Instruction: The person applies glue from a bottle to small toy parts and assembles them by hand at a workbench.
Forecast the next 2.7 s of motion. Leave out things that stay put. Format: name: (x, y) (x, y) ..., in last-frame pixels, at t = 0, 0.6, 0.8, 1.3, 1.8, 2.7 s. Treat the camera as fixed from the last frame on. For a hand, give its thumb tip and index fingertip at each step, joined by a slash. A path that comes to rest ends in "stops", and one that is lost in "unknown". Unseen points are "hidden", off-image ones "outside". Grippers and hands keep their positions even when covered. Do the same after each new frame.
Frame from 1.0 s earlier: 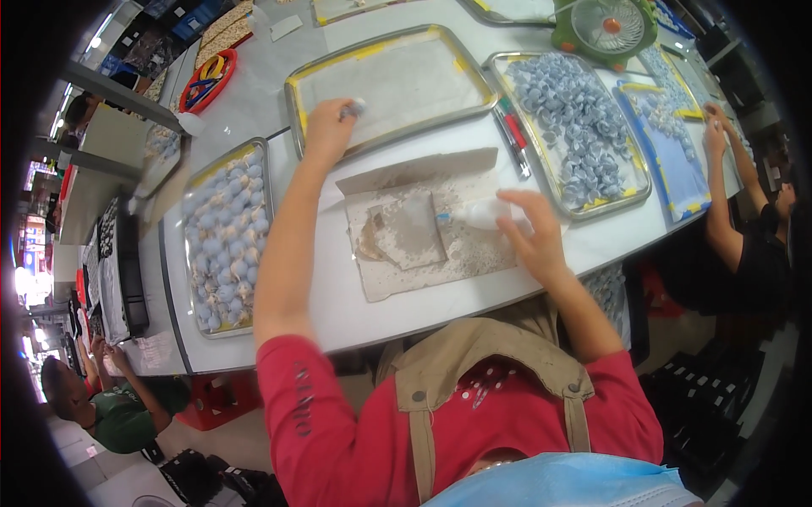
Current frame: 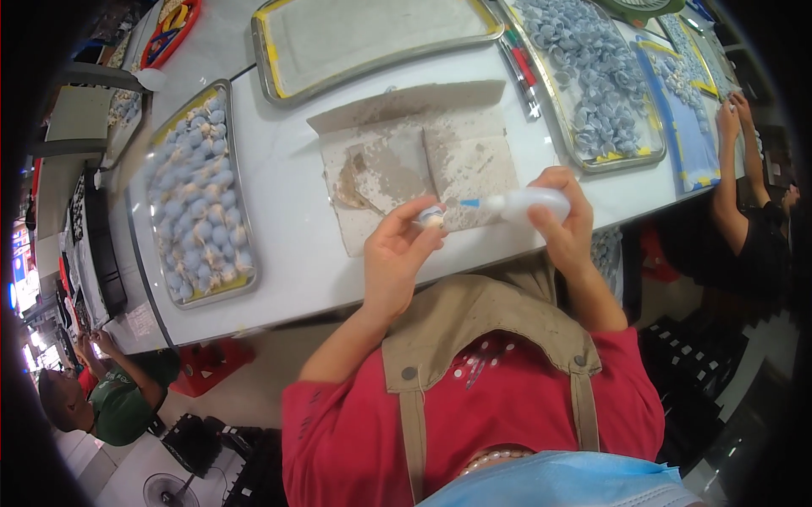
white glue bottle with blue nozzle: (523, 205) (520, 241) (518, 239) (524, 234) (489, 174) (483, 177)
small blue and cream toy part: (431, 218) (442, 233) (442, 234) (445, 233) (443, 238) (471, 237)
left hand: (434, 229)/(429, 199) (452, 249)/(443, 214) (453, 249)/(444, 215) (451, 245)/(443, 215) (444, 249)/(439, 218) (472, 251)/(471, 220)
right hand: (528, 205)/(535, 186) (511, 244)/(536, 223) (509, 245)/(533, 223) (516, 237)/(540, 218) (496, 180)/(506, 165) (585, 149)/(595, 140)

